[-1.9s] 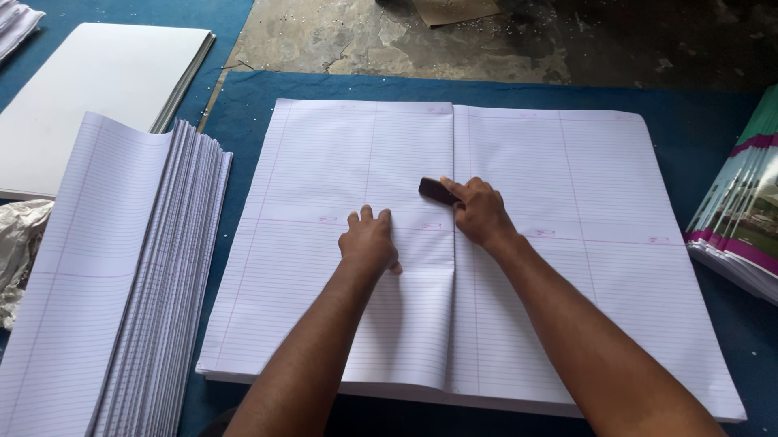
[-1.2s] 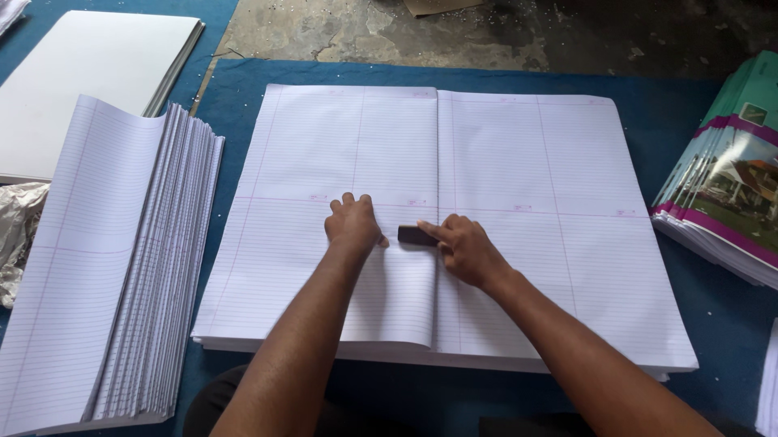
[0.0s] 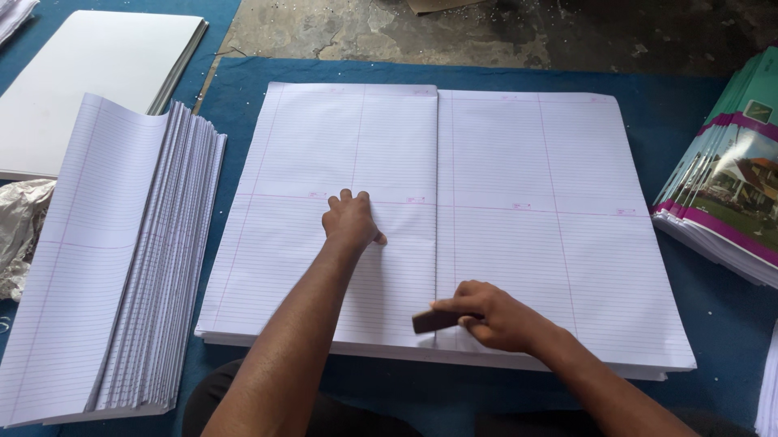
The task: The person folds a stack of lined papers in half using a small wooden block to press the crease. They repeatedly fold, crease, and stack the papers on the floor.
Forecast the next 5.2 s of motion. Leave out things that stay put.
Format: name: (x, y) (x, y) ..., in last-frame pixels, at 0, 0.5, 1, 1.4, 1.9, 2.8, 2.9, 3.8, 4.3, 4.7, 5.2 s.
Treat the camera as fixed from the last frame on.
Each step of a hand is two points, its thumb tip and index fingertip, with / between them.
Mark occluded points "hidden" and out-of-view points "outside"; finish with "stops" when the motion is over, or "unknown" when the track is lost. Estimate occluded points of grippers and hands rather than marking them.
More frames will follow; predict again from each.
dark wooden block: (440, 319) (525, 231) (544, 241) (553, 246) stops
folded bunch of lined sheets: (333, 204) (332, 202) (332, 207) (334, 205) (336, 208) (401, 213) (419, 211) (418, 209) (415, 208) (402, 205) (395, 206)
left hand: (384, 243)/(364, 209) (384, 242)/(364, 207) (386, 244)/(364, 211) (389, 242)/(364, 215) (363, 223)/(350, 210) (311, 220)/(296, 212) (320, 219)/(310, 211) (342, 216)/(341, 215) (347, 211)/(341, 210) (360, 220)/(339, 209) (358, 222)/(340, 207)
right hand: (463, 323)/(431, 306) (530, 246)/(533, 221) (516, 236)/(519, 218) (436, 224)/(455, 212) (427, 203)/(437, 213) (491, 198)/(495, 207) (506, 193)/(508, 201) (455, 215)/(473, 184) (418, 229)/(440, 189) (391, 229)/(411, 191) (401, 208)/(410, 182)

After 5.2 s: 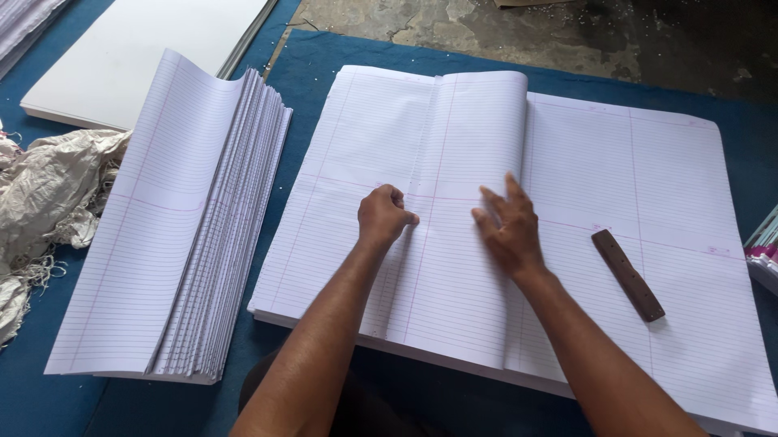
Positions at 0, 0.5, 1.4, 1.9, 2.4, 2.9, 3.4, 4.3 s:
dark wooden block: (628, 276) (628, 276) (628, 276) (628, 276) (628, 276) (625, 276) (619, 265) (498, 241)
left hand: (419, 220)/(401, 202) (411, 217)/(400, 209) (403, 212)/(405, 210) (410, 206)/(404, 208) (417, 204)/(418, 212) (429, 231)/(426, 213) (434, 243)/(434, 192) (434, 240)/(454, 181)
right hand: (471, 213)/(482, 187) (479, 214)/(499, 183) (470, 217)/(489, 187) (469, 217)/(488, 189) (492, 212)/(505, 186) (597, 255)/(615, 238) (601, 265)/(618, 254) (500, 252)/(492, 229)

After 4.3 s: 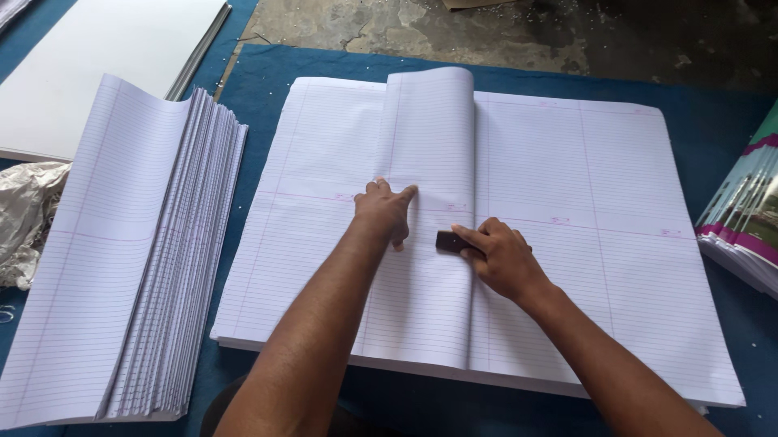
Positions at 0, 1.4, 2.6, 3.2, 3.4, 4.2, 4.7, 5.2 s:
dark wooden block: (457, 243) (473, 113) (472, 124) (471, 186) (472, 204) (465, 267) (465, 324) (471, 347)
left hand: (399, 245)/(414, 184) (392, 229)/(418, 182) (390, 232)/(418, 179) (390, 238)/(405, 198) (385, 222)/(406, 205) (406, 270)/(402, 204) unknown
right hand: (463, 253)/(453, 230) (468, 124)/(473, 104) (472, 139)/(473, 118) (467, 197)/(463, 175) (467, 213)/(463, 191) (462, 272)/(452, 251) (469, 324)/(449, 307) (474, 349)/(452, 330)

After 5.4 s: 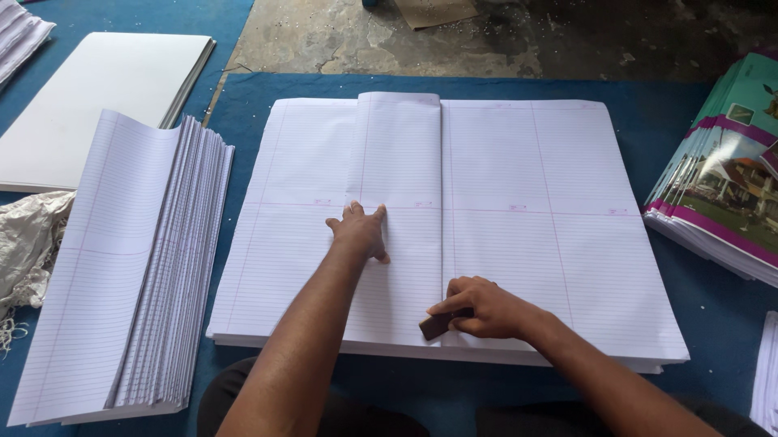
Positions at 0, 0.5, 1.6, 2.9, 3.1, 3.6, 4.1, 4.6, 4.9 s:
dark wooden block: (442, 323) (516, 256) (675, 313) (683, 311) stops
folded bunch of lined sheets: (396, 209) (394, 209) (391, 209) (393, 203) (418, 186) (450, 189) (431, 211) (425, 207) (388, 201)
right hand: (452, 327)/(430, 313) (518, 266)/(513, 254) (668, 297)/(670, 297) (542, 241)/(552, 237) (519, 236)/(525, 238) (506, 217)/(491, 235) (479, 245)/(482, 245) (452, 246)/(462, 231) (410, 236)/(425, 215)

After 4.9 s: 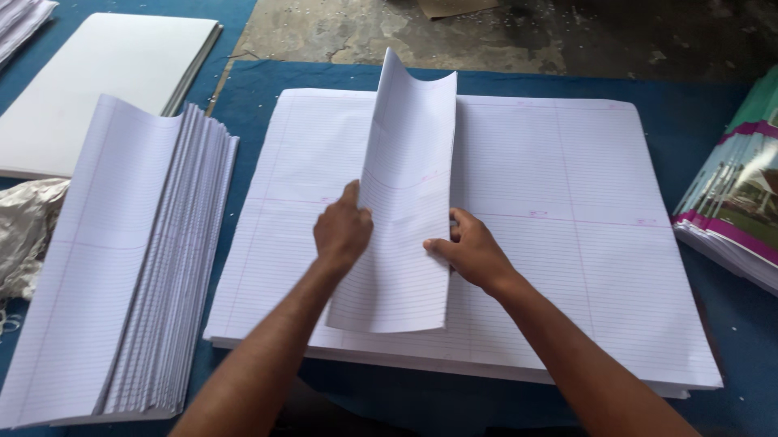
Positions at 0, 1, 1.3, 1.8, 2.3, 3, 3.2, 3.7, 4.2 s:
folded bunch of lined sheets: (402, 204) (137, 220) (108, 245) (116, 259) (130, 258) (99, 254) stops
left hand: (367, 210)/(353, 181) (95, 234)/(70, 202) (59, 266)/(42, 236) (68, 280)/(52, 264) (89, 281)/(70, 274) (166, 219)/(154, 190) (238, 209)/(235, 186) (378, 262)/(374, 237) (455, 280)/(450, 254)
right hand: (426, 242)/(441, 220) (154, 282)/(187, 239) (112, 317)/(148, 276) (117, 327)/(154, 287) (126, 328)/(174, 266) (203, 268)/(230, 228) (265, 263)/(277, 234) (407, 289)/(404, 262) (497, 304)/(499, 265)

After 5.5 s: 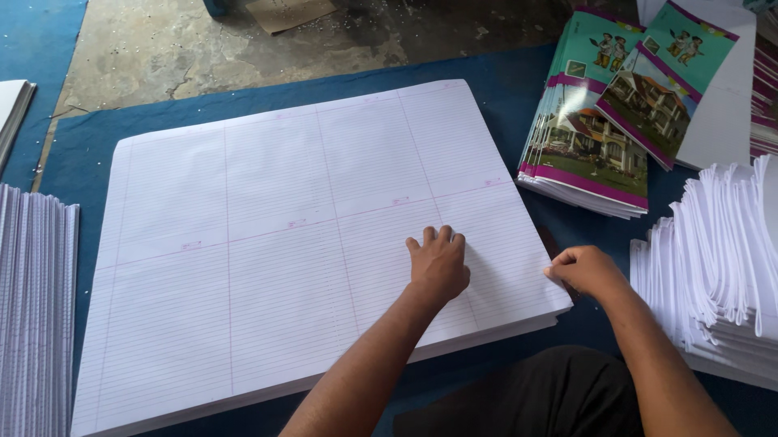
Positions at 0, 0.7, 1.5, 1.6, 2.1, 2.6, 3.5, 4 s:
bunch of large unfolded lined sheets: (323, 228) (323, 228) (337, 220) stops
left hand: (455, 269)/(455, 247) (463, 272)/(459, 242) (499, 258)/(486, 238) (504, 239)/(489, 229) (459, 195)/(473, 205) (437, 181)/(457, 191) (456, 177)/(462, 184) (485, 182)/(465, 182)
right hand: (545, 273)/(555, 273) (549, 271)/(558, 269) (570, 293)/(578, 313) (571, 290)/(583, 310) (495, 310)/(508, 313) (526, 319)/(537, 320) (534, 324)/(556, 329) (533, 322)/(555, 330)

